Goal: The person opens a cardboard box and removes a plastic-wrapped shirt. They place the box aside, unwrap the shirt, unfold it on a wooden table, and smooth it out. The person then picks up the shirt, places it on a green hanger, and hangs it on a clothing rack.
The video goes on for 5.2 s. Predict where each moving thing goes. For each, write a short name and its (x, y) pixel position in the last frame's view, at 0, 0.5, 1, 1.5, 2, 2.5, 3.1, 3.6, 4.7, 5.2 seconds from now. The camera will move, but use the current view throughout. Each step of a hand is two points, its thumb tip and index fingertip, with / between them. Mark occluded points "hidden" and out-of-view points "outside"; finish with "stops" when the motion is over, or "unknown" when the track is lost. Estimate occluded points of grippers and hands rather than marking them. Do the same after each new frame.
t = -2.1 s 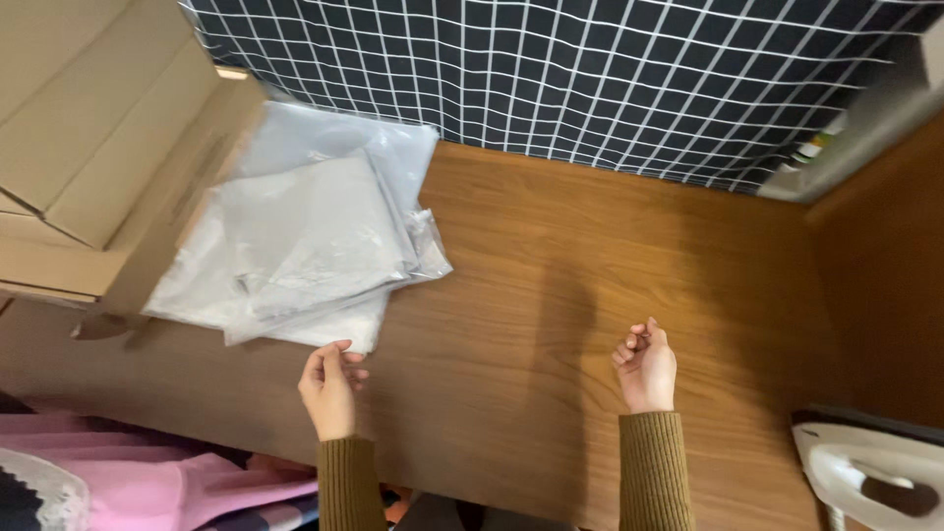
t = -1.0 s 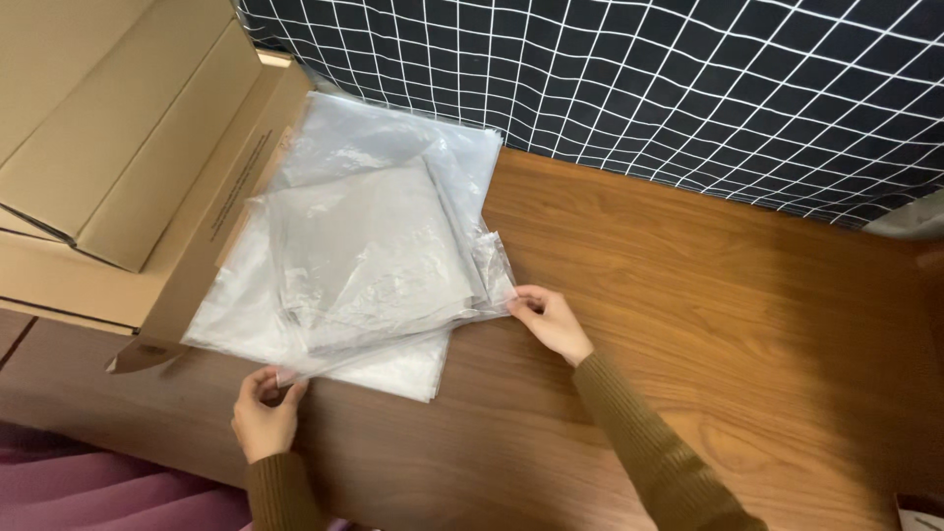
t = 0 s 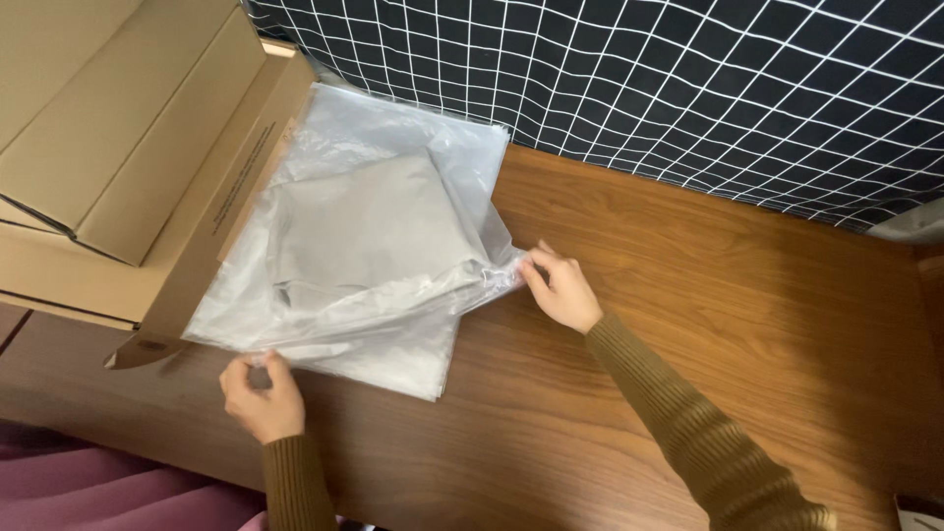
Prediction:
clear plastic zipper bag: (383, 268) (397, 292) (397, 310) (404, 305) (393, 303) (394, 301) (398, 303) (405, 299) stops
left hand: (267, 358)/(269, 363) (299, 377)/(298, 393) (341, 459)/(343, 454) (451, 461)/(463, 458) (558, 401)/(550, 393) (576, 391)/(562, 389) (545, 402)/(544, 403) (490, 430)/(488, 430) (321, 509)/(326, 505) (331, 505)/(314, 508)
right hand: (519, 262)/(527, 281) (526, 290)/(528, 314) (571, 376)/(558, 387) (583, 389)/(588, 405) (578, 388)/(580, 398) (582, 389)/(578, 391) (588, 384)/(578, 392) (589, 384)/(582, 394) (588, 386)/(580, 398) (548, 416)/(547, 413)

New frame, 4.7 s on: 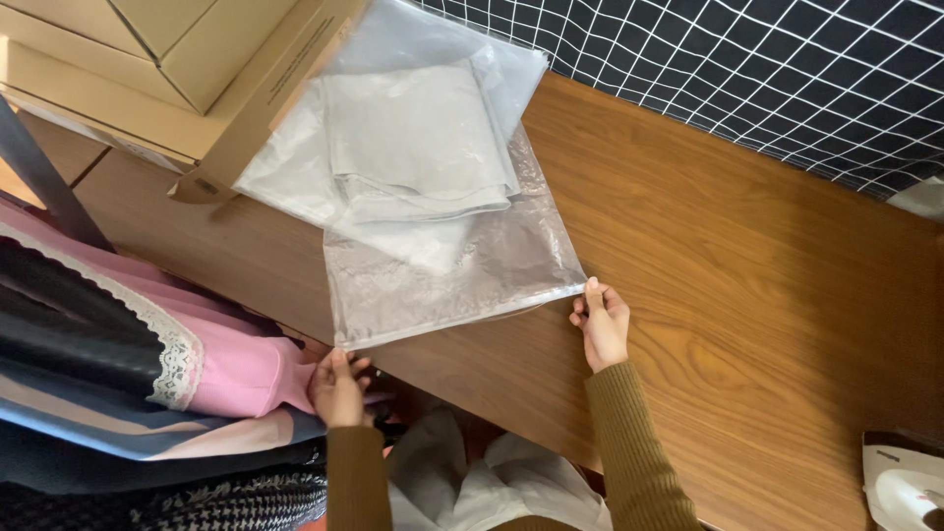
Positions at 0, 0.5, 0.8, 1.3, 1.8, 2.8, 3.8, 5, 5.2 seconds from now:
clear plastic zipper bag: (434, 192) (435, 192) (432, 194) (447, 189) (467, 188) (466, 187) (495, 171) (503, 184) (520, 170)
folded light grey shirt: (416, 143) (416, 143) (416, 143) (416, 143) (427, 150) (427, 164) (480, 192) (578, 238) (575, 236)
left hand: (338, 352)/(341, 352) (346, 352)/(331, 353) (446, 330)/(430, 308) (467, 307)/(471, 300) (536, 279)/(536, 272) (379, 204)/(354, 211) (408, 174)/(421, 187) (440, 174)/(403, 138) (480, 158)/(482, 125)
right hand: (593, 279)/(583, 290) (552, 284)/(551, 290) (545, 281)/(545, 290) (577, 254)/(575, 267) (544, 270)/(541, 258) (485, 149)/(498, 175) (525, 153)/(535, 200) (656, 213)/(641, 228) (653, 212)/(638, 227)

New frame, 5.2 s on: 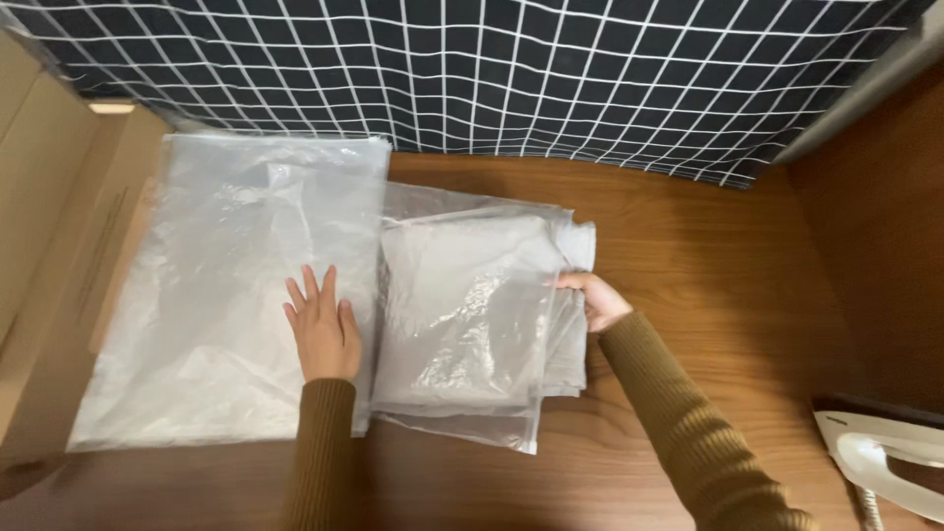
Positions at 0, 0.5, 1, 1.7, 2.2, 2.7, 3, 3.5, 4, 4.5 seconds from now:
folded light grey shirt: (484, 310) (510, 306) (649, 322) (688, 294) (674, 282) (680, 299) stops
left hand: (344, 305)/(332, 270) (366, 302)/(351, 277) (364, 304)/(347, 278) (365, 304)/(347, 277) (425, 327)/(428, 308) (495, 429)/(508, 428) (479, 443)/(487, 435) (468, 455)/(454, 454) (467, 453)/(480, 468) (468, 462)/(475, 489)
right hand: (545, 275)/(539, 287) (577, 278)/(566, 292) (718, 300)/(700, 307) (751, 311)/(735, 318) (742, 337)/(746, 353) (610, 391)/(592, 363) (552, 396)/(543, 376) (495, 399)/(484, 384) (479, 452)/(484, 463) (475, 465)/(484, 474)

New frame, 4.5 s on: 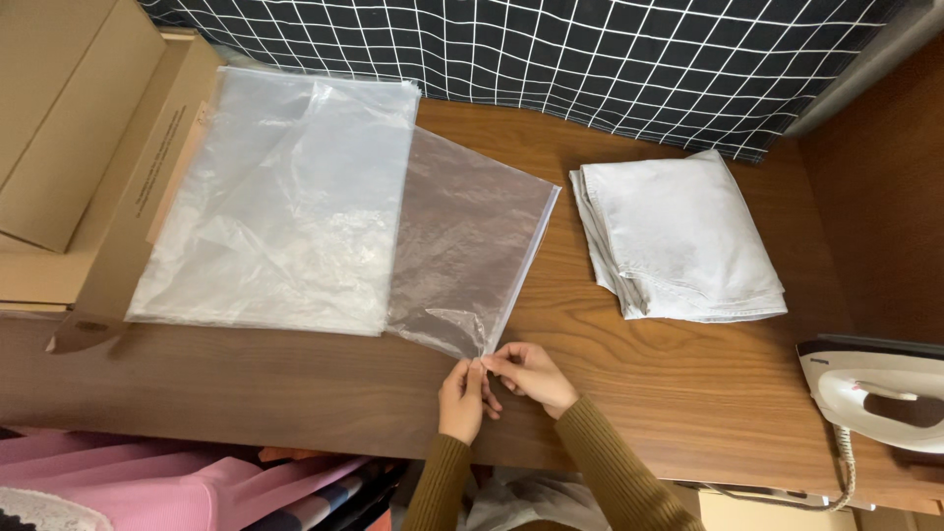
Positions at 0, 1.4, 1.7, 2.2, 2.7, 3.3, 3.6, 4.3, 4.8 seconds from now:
clear plastic zipper bag: (406, 221) (393, 229) (388, 230) (390, 228) (414, 227) (434, 247) stops
left hand: (477, 363)/(482, 386) (451, 380)/(449, 400) (430, 392)/(432, 405) (360, 400)/(369, 414) (349, 395)/(358, 413) (400, 330)/(385, 300) (430, 320)/(415, 289) (377, 252)/(349, 237) (395, 226)/(365, 200)
right hand: (484, 357)/(492, 368) (488, 311)/(489, 322) (502, 292)/(502, 303) (560, 259)/(562, 272) (573, 294)/(575, 302) (557, 266)/(545, 258) (517, 287)/(513, 255) (542, 222)/(530, 208) (491, 202)/(490, 172)

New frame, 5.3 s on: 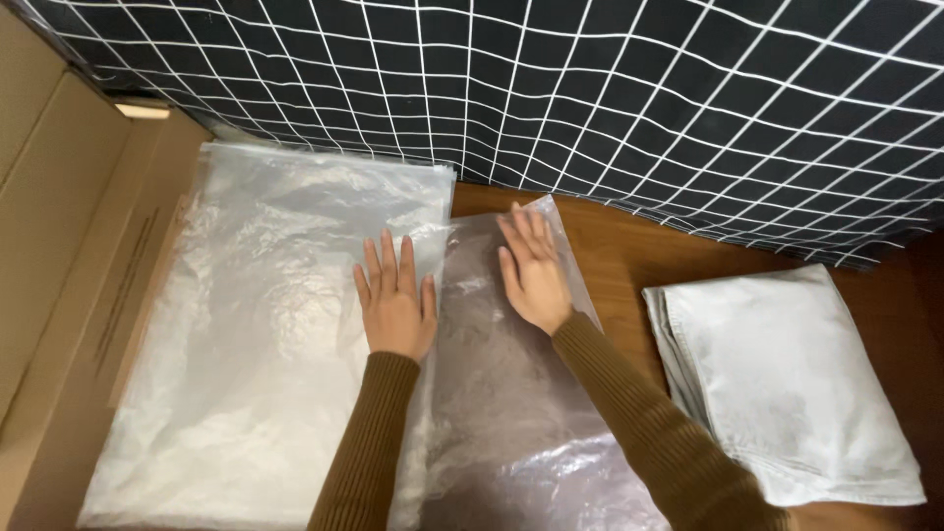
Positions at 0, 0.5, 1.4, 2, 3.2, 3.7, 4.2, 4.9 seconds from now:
clear plastic zipper bag: (465, 383) (465, 383) (465, 383) (447, 420) (425, 478) (423, 432) (442, 411) (423, 409)
left hand: (428, 278)/(404, 240) (402, 271)/(368, 242) (340, 393)/(323, 377) (344, 490)/(335, 494) outside (413, 456)/(414, 443) (344, 330)/(339, 303) (333, 315)/(327, 317)
right hand: (502, 250)/(498, 218) (502, 237)/(513, 201) (627, 383)/(623, 356) (609, 421)/(608, 400) (473, 414)/(471, 370) (472, 329)/(454, 303) (559, 404)/(532, 402) (593, 459)/(587, 439)

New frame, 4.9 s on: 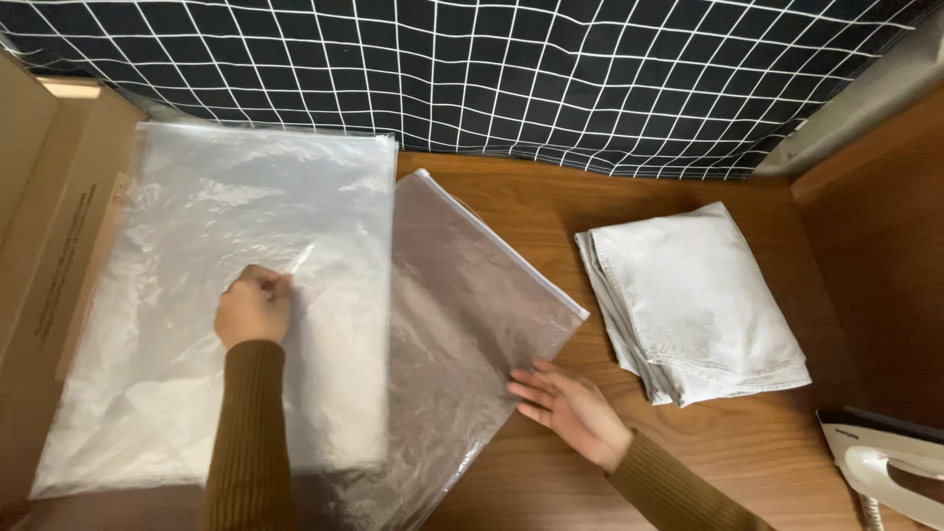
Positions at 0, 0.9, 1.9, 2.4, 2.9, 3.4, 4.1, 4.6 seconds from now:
clear plastic zipper bag: (381, 358) (262, 340) (255, 302) (262, 296) stops
left hand: (284, 280)/(278, 284) (114, 315)/(114, 326) (155, 371)/(115, 355) (158, 402)/(117, 387) (164, 399)/(117, 384) (185, 379)/(140, 365) (197, 221)/(154, 198) (219, 237)/(188, 212)
right hand: (538, 377)/(533, 363) (401, 279)/(403, 265) (387, 269)/(378, 260) (275, 426)/(261, 364) (291, 415)/(282, 363) (319, 381)/(310, 335) (324, 240)/(319, 206) (320, 248)/(319, 206)

